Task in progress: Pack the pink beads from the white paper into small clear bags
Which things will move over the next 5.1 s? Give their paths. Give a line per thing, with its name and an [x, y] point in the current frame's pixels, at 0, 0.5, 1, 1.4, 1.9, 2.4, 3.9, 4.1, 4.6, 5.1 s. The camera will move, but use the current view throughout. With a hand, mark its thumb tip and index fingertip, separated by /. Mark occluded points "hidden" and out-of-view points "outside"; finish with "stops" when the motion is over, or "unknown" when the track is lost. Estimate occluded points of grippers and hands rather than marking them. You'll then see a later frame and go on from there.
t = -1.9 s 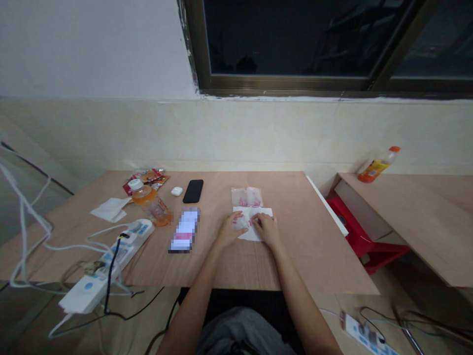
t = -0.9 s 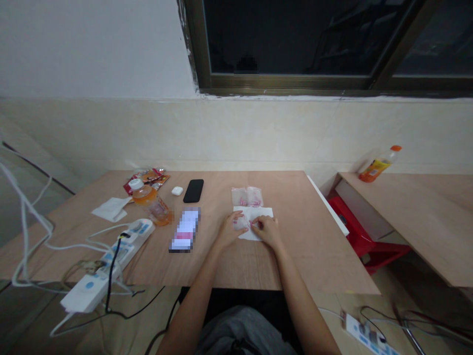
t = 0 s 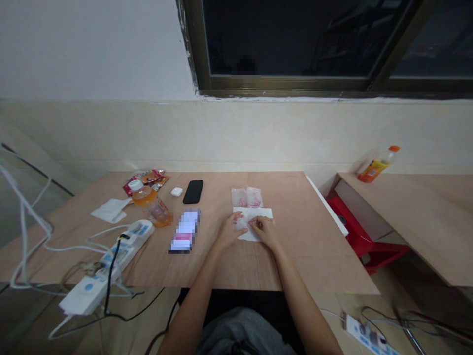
small clear zip bag: [241, 223] [241, 222] [240, 223] [240, 223] [240, 223] [241, 222] [241, 223] [240, 223] [240, 223] [245, 233]

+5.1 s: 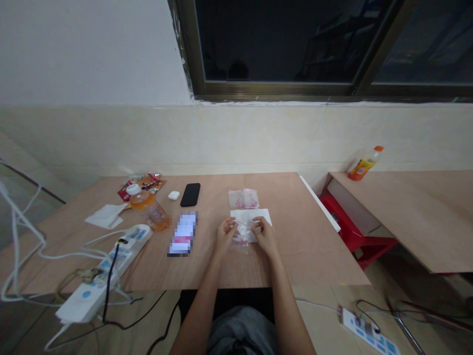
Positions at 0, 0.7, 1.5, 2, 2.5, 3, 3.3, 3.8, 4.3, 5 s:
small clear zip bag: [243, 233] [241, 239] [241, 242] [242, 233] [238, 198] stops
left hand: [238, 224]/[235, 219] [237, 227]/[232, 225] [242, 230]/[237, 223] [237, 220]/[235, 213] [229, 185]/[227, 183] [228, 205]/[227, 207] [234, 210]/[233, 212] stops
right hand: [253, 228]/[252, 221] [250, 228]/[251, 218] [247, 230]/[247, 219] [251, 225]/[256, 212] [257, 222]/[257, 218] [259, 221]/[257, 218] [259, 220]/[257, 223] stops

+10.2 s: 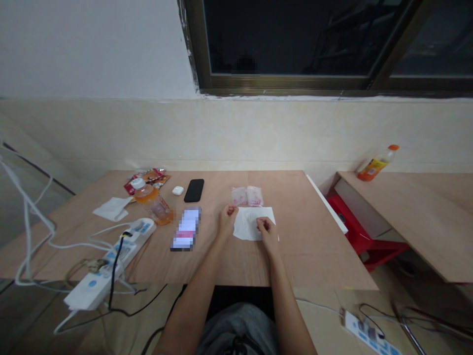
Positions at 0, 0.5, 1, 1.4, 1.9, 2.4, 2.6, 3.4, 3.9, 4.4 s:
small clear zip bag: [239, 196] [239, 196] [239, 196] [239, 196] [239, 196] [240, 203] [248, 216] [249, 222] [248, 229] [249, 231]
left hand: [238, 210]/[237, 210] [238, 209]/[237, 210] [239, 209]/[238, 209] [247, 212]/[248, 205] [237, 200]/[236, 193] [239, 209]/[240, 203] [243, 217]/[243, 209] [240, 215]/[243, 212] [249, 224]/[249, 228] [252, 225]/[251, 233]
right hand: [258, 220]/[257, 222] [258, 220]/[257, 223] [259, 221]/[257, 223] [259, 220]/[257, 222] [258, 221]/[257, 222] [260, 220]/[258, 221] [258, 220]/[255, 217] [257, 224]/[255, 228] [250, 227]/[252, 234] [251, 230]/[252, 235]

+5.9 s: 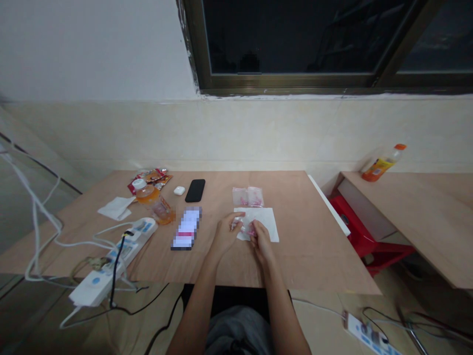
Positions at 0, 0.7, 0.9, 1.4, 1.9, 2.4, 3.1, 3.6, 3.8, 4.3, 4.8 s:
small clear zip bag: [245, 227] [244, 224] [243, 223] [232, 225] [220, 226] stops
small clear zip bag: [255, 197] [255, 197] [255, 197] [255, 197] [255, 197] [255, 197] [255, 197] [256, 198] [256, 198] [255, 199] [243, 207]
left hand: [242, 223]/[244, 214] [241, 222]/[242, 211] [241, 221]/[240, 211] [233, 222]/[230, 216] [216, 226]/[214, 219] [228, 231]/[228, 224] [259, 209]/[256, 200] [260, 208]/[255, 198] [260, 206]/[254, 199] [259, 199]/[257, 191] [221, 202]/[234, 200]
right hand: [254, 221]/[252, 228] [253, 221]/[254, 232] [254, 221]/[254, 233] [249, 214]/[253, 225] [248, 213]/[251, 221] [249, 218]/[251, 221] [251, 219]/[250, 217] [250, 219]/[250, 217] [250, 217]/[251, 216] [250, 215]/[252, 214] [254, 209]/[247, 219]

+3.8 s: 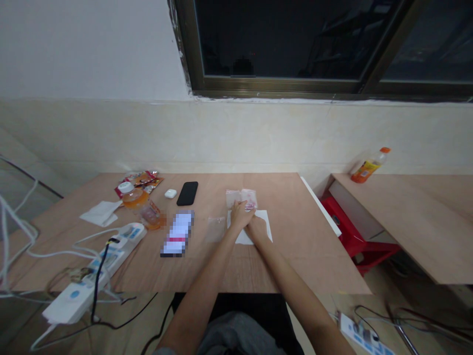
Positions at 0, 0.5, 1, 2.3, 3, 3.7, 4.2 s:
small clear zip bag: [249, 200] [248, 202] [236, 211] [236, 225] [241, 233] stops
left hand: [254, 209]/[248, 202] [253, 202]/[250, 194] [214, 205]/[227, 203] [227, 227]/[219, 217] [240, 233]/[242, 234] [238, 230]/[238, 226] [235, 229]/[236, 220]
right hand: [244, 220]/[245, 218] [244, 218]/[246, 217] [248, 212]/[241, 222] [248, 228]/[246, 232] [241, 235]/[241, 237] [250, 228]/[247, 232] [244, 226]/[244, 232]

